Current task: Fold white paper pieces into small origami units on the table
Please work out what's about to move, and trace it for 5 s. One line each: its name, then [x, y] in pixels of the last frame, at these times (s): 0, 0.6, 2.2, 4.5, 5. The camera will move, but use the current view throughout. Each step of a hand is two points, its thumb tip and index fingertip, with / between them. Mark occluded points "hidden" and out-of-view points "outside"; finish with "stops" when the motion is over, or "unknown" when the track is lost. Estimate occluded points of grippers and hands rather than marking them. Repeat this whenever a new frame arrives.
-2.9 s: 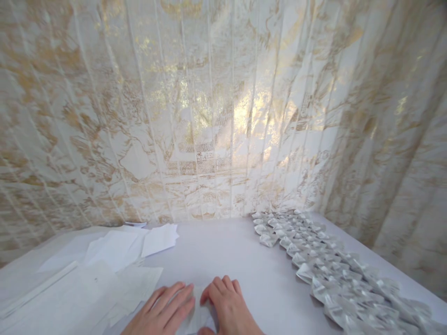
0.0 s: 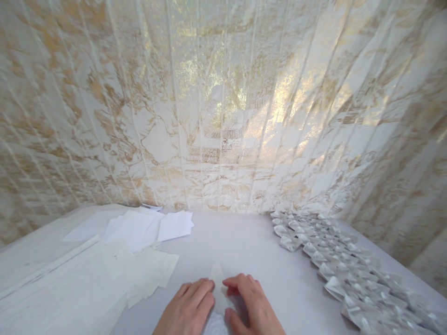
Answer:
small white printed paper: [218, 301] [223, 309] [221, 314] [215, 315] [216, 317]
left hand: [204, 310]/[212, 311] [217, 328]/[221, 301] [206, 321]/[217, 306] unknown
right hand: [237, 318]/[221, 288] [239, 310]/[218, 297] [242, 320]/[217, 306] [225, 314]/[225, 309] [223, 313]/[226, 302]

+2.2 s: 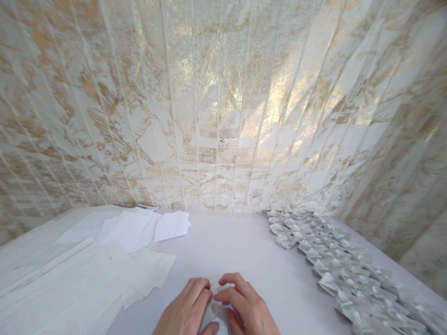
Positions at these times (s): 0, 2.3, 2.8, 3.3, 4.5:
small white printed paper: [217, 312] [211, 313] [212, 315] [220, 313] [216, 321]
right hand: [239, 317]/[214, 304] [221, 311]/[221, 307] [220, 311]/[222, 300] [245, 299]/[230, 294] [235, 327]/[219, 308]

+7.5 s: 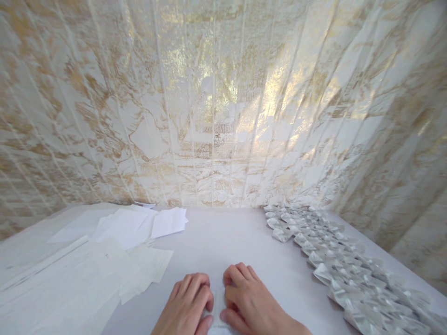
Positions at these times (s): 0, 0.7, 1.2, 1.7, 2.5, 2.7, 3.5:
small white printed paper: [218, 309] [218, 310] [218, 311] [217, 315] [220, 318] stops
right hand: [222, 320]/[229, 316] [220, 327]/[225, 311] [216, 328]/[225, 310] [223, 330]/[221, 312] [256, 321]/[223, 321] [254, 328]/[223, 324] outside/[216, 315]

